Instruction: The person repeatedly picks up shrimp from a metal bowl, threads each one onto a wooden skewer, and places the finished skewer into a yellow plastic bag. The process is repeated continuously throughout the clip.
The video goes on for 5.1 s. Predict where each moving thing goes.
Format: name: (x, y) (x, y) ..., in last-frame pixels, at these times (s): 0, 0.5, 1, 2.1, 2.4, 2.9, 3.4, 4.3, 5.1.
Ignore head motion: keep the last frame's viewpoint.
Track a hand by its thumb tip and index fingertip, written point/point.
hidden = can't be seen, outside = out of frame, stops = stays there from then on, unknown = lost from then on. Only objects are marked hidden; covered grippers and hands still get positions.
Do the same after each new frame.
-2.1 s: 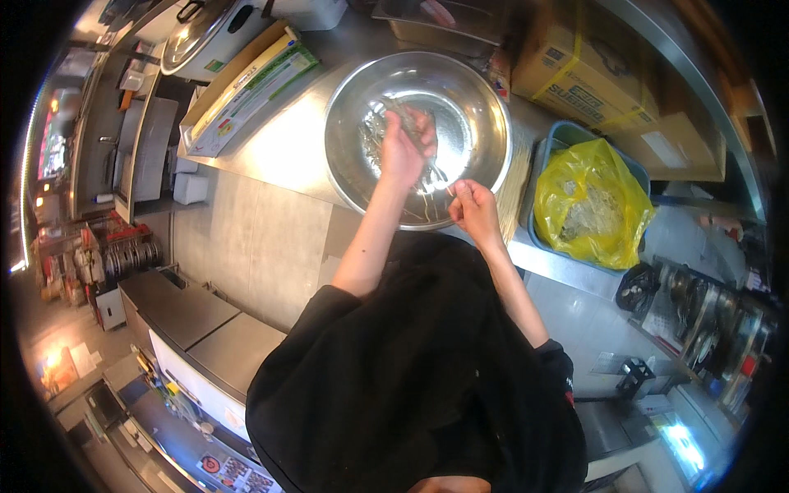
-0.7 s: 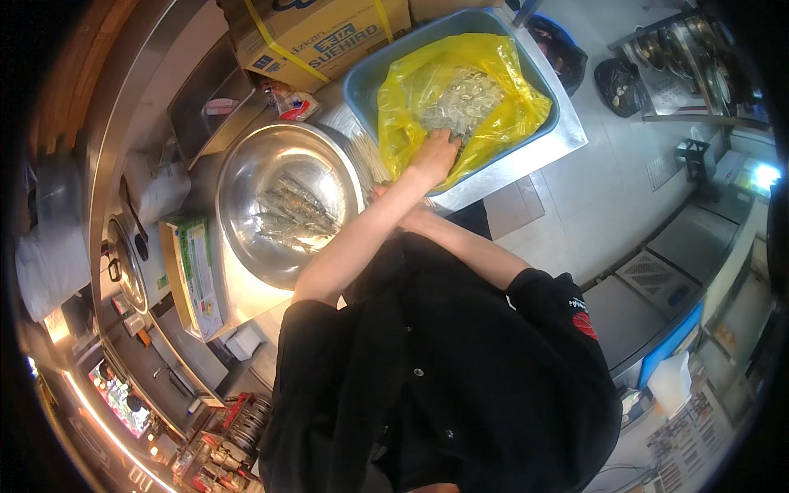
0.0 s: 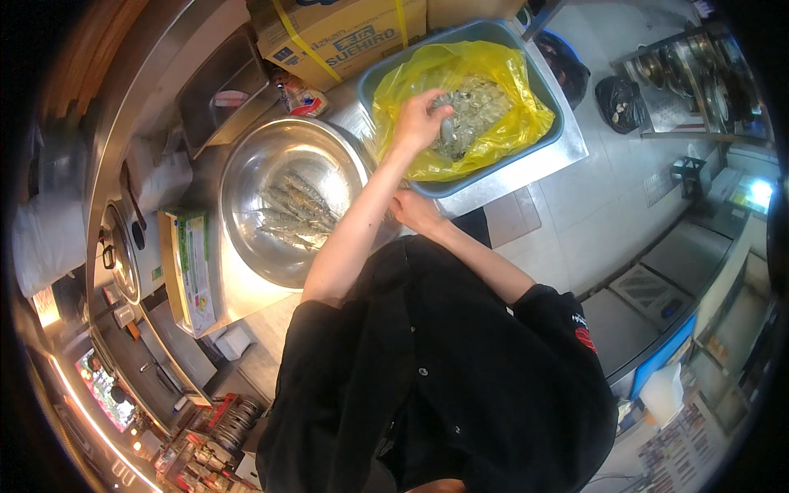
raw shrimp: (444, 104) (431, 102) (416, 100) (271, 213) (269, 215) stops
wooden skewer: hidden (385, 190) (384, 189) (316, 236) (312, 233) (304, 235) (310, 230) (302, 224) (291, 233)
left hand: (451, 110)/(443, 91) (426, 150)/(432, 157) (429, 107)/(429, 95) (248, 212)/(260, 201) (246, 214)/(259, 201) (242, 219)/(258, 206) (246, 211)/(261, 205) (242, 214)/(257, 205) (236, 220)/(251, 210)
right hand: (389, 201)/(390, 198) (389, 200)/(395, 201) (391, 200)/(394, 196) (346, 246)/(318, 230) (346, 245)/(318, 230) (339, 247)/(310, 234) (342, 239)/(315, 228) (335, 238)/(305, 222) (310, 235)/(295, 227)

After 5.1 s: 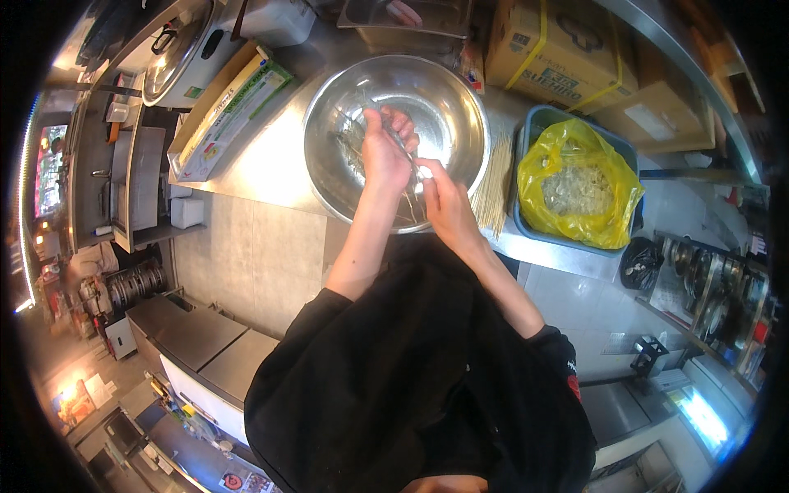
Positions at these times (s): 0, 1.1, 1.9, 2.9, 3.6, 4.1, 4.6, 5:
raw shrimp: (394, 134) (395, 128) (384, 120) (370, 117) (370, 142) hidden hidden hidden
wooden skewer: (414, 164) (417, 163) (415, 165) (402, 156) (395, 183) hidden hidden hidden
left hand: (365, 107)/(389, 113) (372, 111)/(396, 117) (356, 104)/(385, 104) (347, 106)/(374, 104) (370, 136)/(357, 133) (502, 155)/(510, 136) (465, 144)/(465, 130) (517, 174)/(525, 162)
right hand: (430, 180)/(422, 162) (425, 171)/(429, 166) (423, 173)/(421, 178) (428, 180)/(425, 186) (465, 214)/(468, 216) (441, 205)/(444, 205) (424, 223)/(424, 224) (453, 192)/(455, 189)

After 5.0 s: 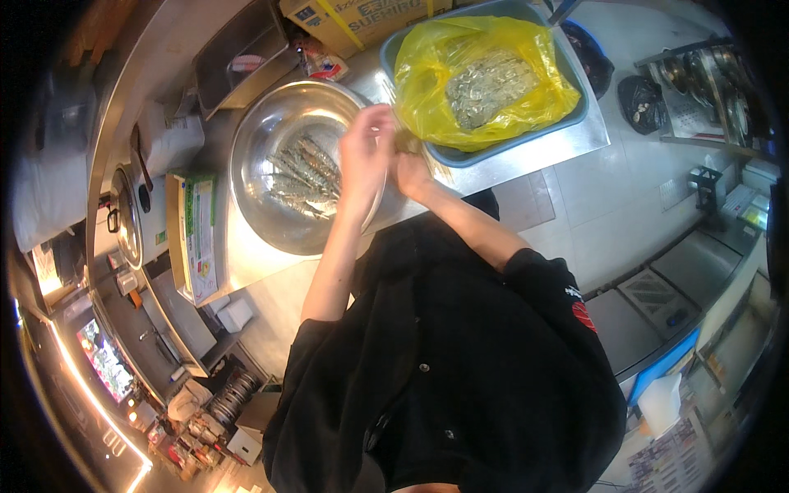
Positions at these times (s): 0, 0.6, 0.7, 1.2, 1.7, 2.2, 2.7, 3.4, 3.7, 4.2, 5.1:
yellow plastic bag: (486, 84) (473, 80) (473, 75) (470, 74) (470, 75) (484, 75) stops
raw shrimp: hidden hidden hidden hidden hidden hidden hidden (477, 70) (475, 64) (279, 155) (274, 163)
wooden skewer: hidden hidden hidden hidden (398, 173) (429, 172) (462, 174) (516, 134) (541, 122) (334, 169) (312, 174)
left hand: (395, 124)/(395, 107) (446, 93)/(447, 72) (444, 79)/(444, 44) (470, 86)/(469, 79) (448, 77)/(431, 72) (471, 104)/(475, 87) (474, 100)/(485, 103) (474, 90)/(480, 78) (475, 79)/(476, 72) (268, 153)/(280, 144) (253, 160)/(265, 148)
right hand: (393, 167)/(394, 163) (396, 167)/(399, 163) (401, 171)/(404, 170) (405, 185)/(409, 188) (403, 183)/(408, 188) (444, 196)/(439, 188) (482, 207)/(473, 196) (522, 164)/(514, 158) (539, 146)/(538, 137) (349, 175)/(327, 160) (337, 186)/(314, 171)

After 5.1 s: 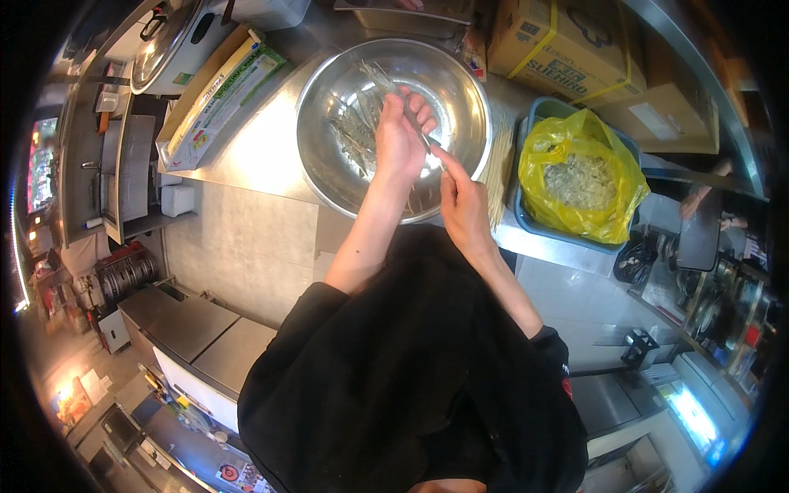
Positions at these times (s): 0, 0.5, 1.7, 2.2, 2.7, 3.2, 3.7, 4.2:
wooden skewer: (433, 150) (426, 145) (417, 144) (422, 145) (426, 151) (433, 150) stops
left hand: (388, 91)/(407, 92) (382, 91)/(400, 93) (374, 99)/(393, 100) (382, 99)/(401, 102) (386, 102)/(408, 106) (389, 99)/(415, 108) (377, 96)/(403, 103) (378, 94)/(405, 97)
right hand: (447, 178)/(438, 150) (439, 180)/(432, 148) (431, 173)/(419, 142) (438, 172)/(425, 144) (435, 164)/(431, 151) (437, 157)/(444, 155) (448, 173)/(449, 179) (442, 160)/(441, 166)

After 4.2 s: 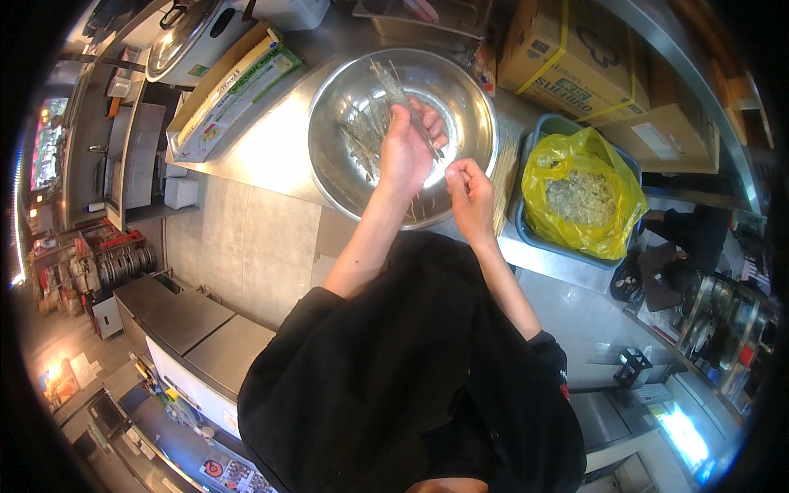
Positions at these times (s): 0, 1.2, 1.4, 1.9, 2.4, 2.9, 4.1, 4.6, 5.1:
raw shrimp: (409, 113) (413, 116) (412, 116) (394, 119) (410, 133) (410, 134) hidden hidden hidden
wooden skewer: (443, 161) (445, 172) (443, 168) (434, 177) (435, 180) (411, 197) hidden hidden hidden
left hand: (393, 101)/(418, 107) (389, 92)/(414, 99) (390, 93)/(414, 100) (368, 88)/(387, 90) (387, 102)/(405, 106) (420, 123)/(406, 98) (556, 175)/(567, 162) (565, 206)/(569, 193) (586, 200)/(582, 190)
right hand: (449, 169)/(448, 175) (450, 179)/(449, 183) (449, 175)/(448, 180) (449, 193)/(451, 198) (441, 180)/(436, 192) (475, 218)/(479, 222) (461, 207)/(461, 207) (473, 214)/(472, 214) (501, 247)/(498, 239)

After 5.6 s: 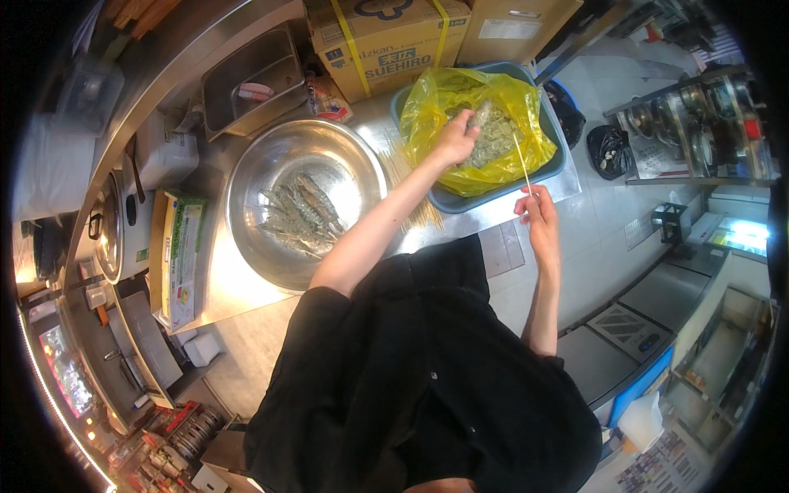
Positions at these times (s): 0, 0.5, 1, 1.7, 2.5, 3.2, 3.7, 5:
raw shrimp: (480, 117) (342, 137) (297, 193) (293, 190) (293, 191) (295, 191) (290, 192) (286, 190)
wooden skewer: (521, 163) (431, 161) (344, 220) (334, 222) (331, 218) (336, 217) (336, 214) (342, 213)
left hand: (478, 127)/(475, 120) (328, 131)/(344, 130) (277, 185)/(293, 180) (269, 184)/(287, 176) (266, 184)/(284, 177) (271, 184)/(290, 179) (265, 185)/(287, 180) (268, 188)/(293, 181)
right hand: (526, 201)/(521, 194) (433, 196)/(429, 169) (355, 230)/(337, 211) (351, 234)/(331, 215) (350, 232)/(333, 213) (343, 221)/(346, 216) (344, 220)/(351, 218) (354, 218)/(361, 232)

